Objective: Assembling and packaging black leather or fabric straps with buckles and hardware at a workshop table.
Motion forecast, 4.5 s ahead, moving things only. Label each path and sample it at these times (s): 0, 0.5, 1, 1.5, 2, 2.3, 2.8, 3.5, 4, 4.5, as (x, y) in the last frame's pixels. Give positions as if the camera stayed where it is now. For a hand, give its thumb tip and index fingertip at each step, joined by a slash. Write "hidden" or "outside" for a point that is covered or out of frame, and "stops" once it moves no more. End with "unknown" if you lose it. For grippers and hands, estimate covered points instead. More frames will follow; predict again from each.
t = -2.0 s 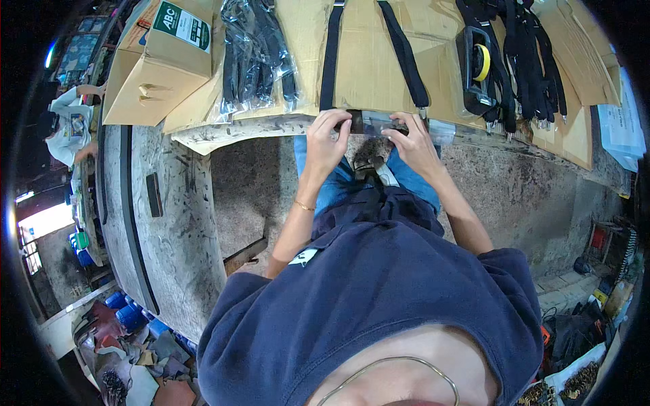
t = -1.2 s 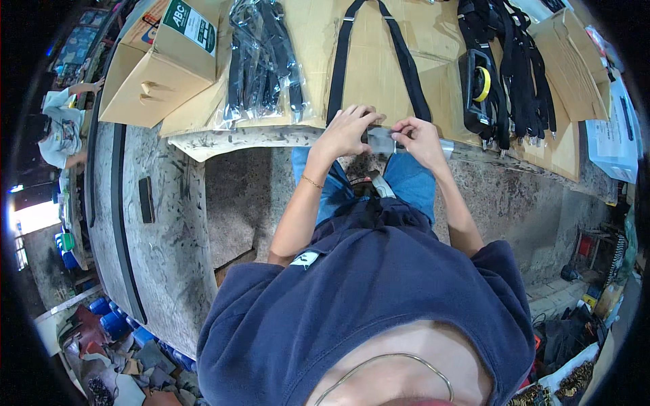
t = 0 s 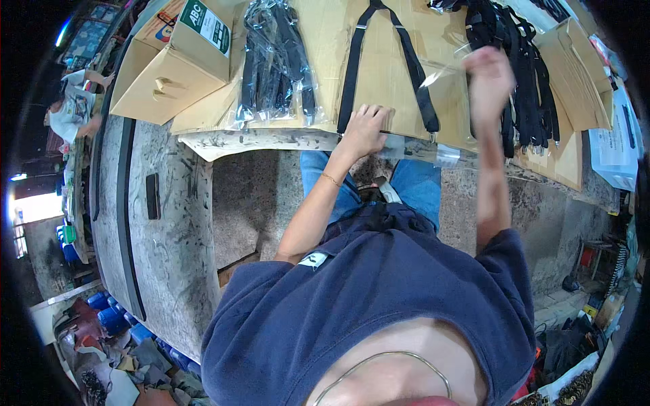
long clear plastic sleeve: (439, 77) (521, 264) (418, 185) (380, 174) (359, 178) (355, 182) (365, 187) (355, 211) (373, 198) (363, 189)
left hand: (382, 135)/(389, 110) (389, 135)/(392, 110) (399, 149)/(400, 148) (373, 139)/(361, 133) (334, 149)/(339, 138) (339, 154)/(344, 155) (330, 189)/(307, 180) (306, 176)/(308, 174) (346, 166)/(347, 165) (360, 165)/(355, 147)

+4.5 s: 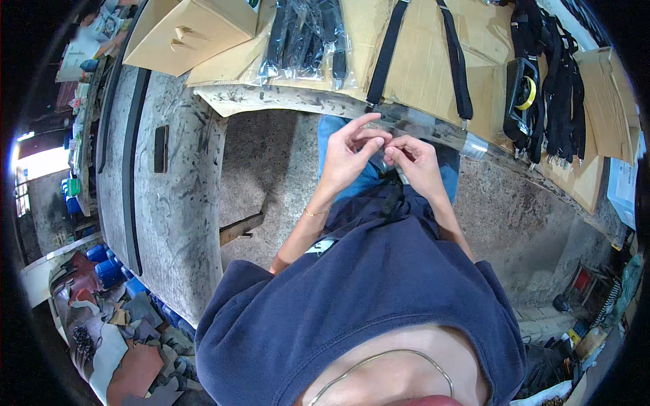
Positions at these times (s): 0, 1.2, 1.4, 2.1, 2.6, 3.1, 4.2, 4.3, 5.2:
long clear plastic sleeve: (384, 164) (384, 158) (378, 154) (263, 186) (324, 177) (363, 161) (238, 161) (228, 156) (323, 142)
left hand: (385, 139)/(382, 120) (381, 137)/(377, 126) (375, 130)/(372, 123) (129, 225)/(130, 229) (234, 202)/(219, 202) (372, 137)/(365, 118) (149, 121)/(149, 122) (150, 124)/(149, 125) (320, 105)/(295, 90)
right hand: (388, 150)/(386, 149) (386, 148)/(385, 144) (372, 156)/(371, 145) (393, 166)/(391, 161) (421, 155)/(422, 154) (376, 140)/(378, 134) (303, 174)/(303, 163) (290, 160)/(291, 149) (340, 132)/(336, 127)

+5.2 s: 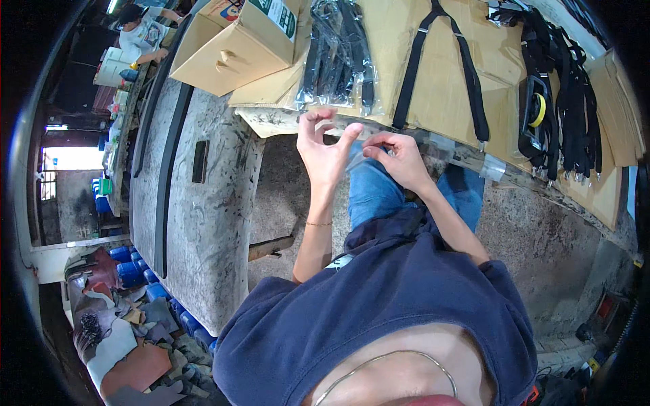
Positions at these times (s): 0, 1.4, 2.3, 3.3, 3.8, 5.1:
black Y-shaped suspenders: (420, 35) (420, 35) (422, 36) (418, 35) (419, 34) (431, 57)
long clear plastic sleeve: (353, 160) (378, 166) (398, 155) (396, 155) (398, 151) (403, 147)
left hand: (351, 127)/(330, 113) (384, 143)/(376, 132) (404, 134)/(402, 133) (404, 138)/(394, 131) (404, 130)/(401, 128) (416, 115)/(402, 111)
right hand: (369, 152)/(366, 148) (405, 116)/(410, 123) (411, 115)/(415, 118) (413, 104)/(417, 102) (406, 112)/(411, 105) (429, 73)/(430, 77)

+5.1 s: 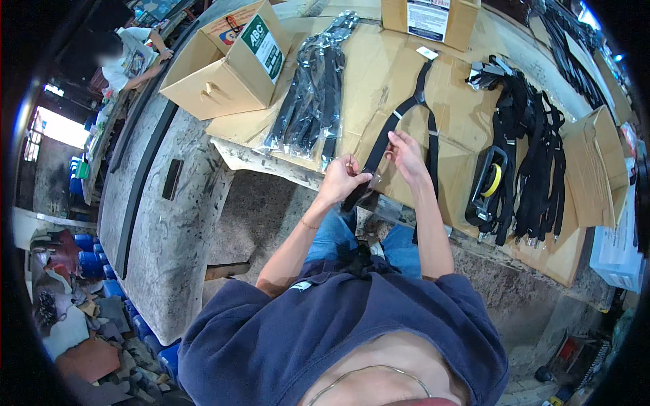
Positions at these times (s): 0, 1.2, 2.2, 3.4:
black Y-shaped suspenders: (396, 118) (373, 187) (394, 170) (419, 129)
long clear plastic sleeve: (352, 203) (340, 223) (362, 208) (420, 137)
left hand: (370, 174)/(357, 170) (351, 207)/(332, 199) (371, 196)/(355, 186) (404, 67)/(390, 41)
right hand: (390, 134)/(391, 138) (399, 174)/(396, 198) (401, 172)/(403, 141) (421, 177)/(424, 184)

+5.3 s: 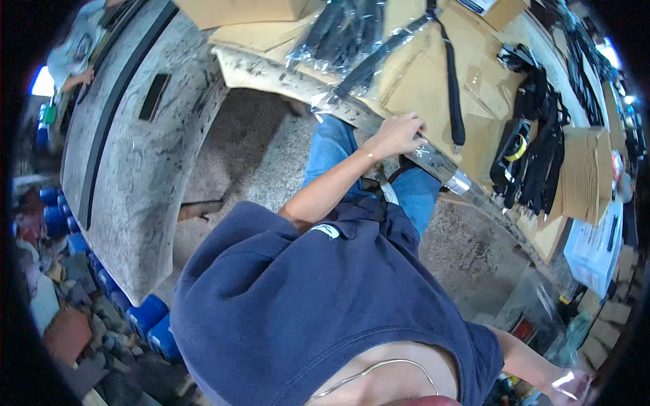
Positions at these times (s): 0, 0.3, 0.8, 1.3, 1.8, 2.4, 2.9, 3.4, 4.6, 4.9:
long clear plastic sleeve: (528, 294) (479, 220) (474, 194) (478, 202) (396, 190) (494, 226) (481, 232) (466, 238) (445, 197) (443, 176)
left hand: (421, 144)/(419, 132) (474, 220)/(479, 202) (469, 195)/(472, 178) (480, 200)/(477, 177) (271, 82)/(260, 76) (476, 232)/(488, 200) (490, 243)/(515, 210) (472, 225)/(486, 206) (465, 172)/(462, 156) (453, 147)/(449, 134)
right hand: (588, 373)/(593, 365) (481, 237)/(482, 234) (475, 199)/(484, 191) (468, 208)/(477, 194) (458, 241)/(459, 238) (504, 240)/(514, 230) (481, 223)/(487, 211) (466, 222)/(469, 210) (457, 186)/(456, 181) (448, 195)/(446, 189)

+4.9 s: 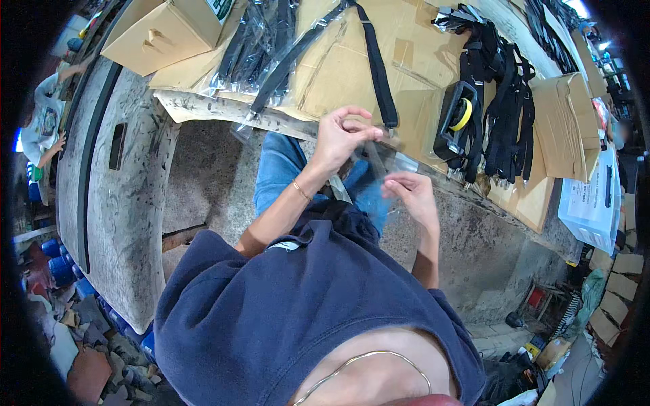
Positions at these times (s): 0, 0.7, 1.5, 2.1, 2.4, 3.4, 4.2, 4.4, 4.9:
black Y-shaped suspenders: (367, 26) (367, 26) (366, 27) (365, 28) (364, 30) (365, 28) (363, 40) (361, 38) (357, 43)
long clear plastic sleeve: (376, 164) (377, 166) (368, 168) (367, 165) (367, 166) (362, 151) (369, 132) (364, 127) (354, 112)
left hand: (376, 131)/(371, 118) (382, 138)/(377, 127) (371, 143)/(367, 141) (371, 140)/(366, 140) (374, 138)/(373, 135) (369, 127)/(371, 130) (374, 102)/(361, 91) (364, 88)/(353, 84) (353, 66)/(339, 60)
right hand: (389, 182)/(388, 176) (387, 172)/(385, 168) (393, 118)/(403, 117) (385, 108)/(387, 114) (382, 113)/(383, 120) (375, 100)/(375, 95) (373, 64)/(371, 70) (368, 58)/(366, 62) (354, 35)/(348, 39)

